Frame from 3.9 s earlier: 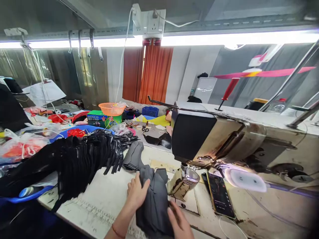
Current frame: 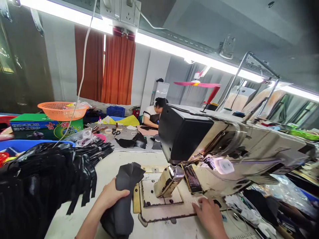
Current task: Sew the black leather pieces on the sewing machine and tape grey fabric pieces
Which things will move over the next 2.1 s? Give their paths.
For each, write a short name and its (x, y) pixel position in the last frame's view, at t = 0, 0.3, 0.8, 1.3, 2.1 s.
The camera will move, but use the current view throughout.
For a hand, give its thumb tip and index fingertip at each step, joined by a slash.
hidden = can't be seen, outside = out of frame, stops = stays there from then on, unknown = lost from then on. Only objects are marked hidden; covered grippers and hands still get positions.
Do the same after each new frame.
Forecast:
stack of dark grey fabric pieces: (122, 198) (122, 186) (130, 197) (124, 197) (126, 188)
white elastic band: (199, 199) (188, 209) (171, 198) (151, 184) (125, 187)
left hand: (127, 190)/(123, 181) (121, 173)/(123, 175) (124, 180)/(128, 185) unknown
right hand: (195, 202)/(198, 205) (184, 199)/(188, 206) (144, 190)/(147, 188) (154, 178)/(143, 171) (137, 192)/(135, 190)

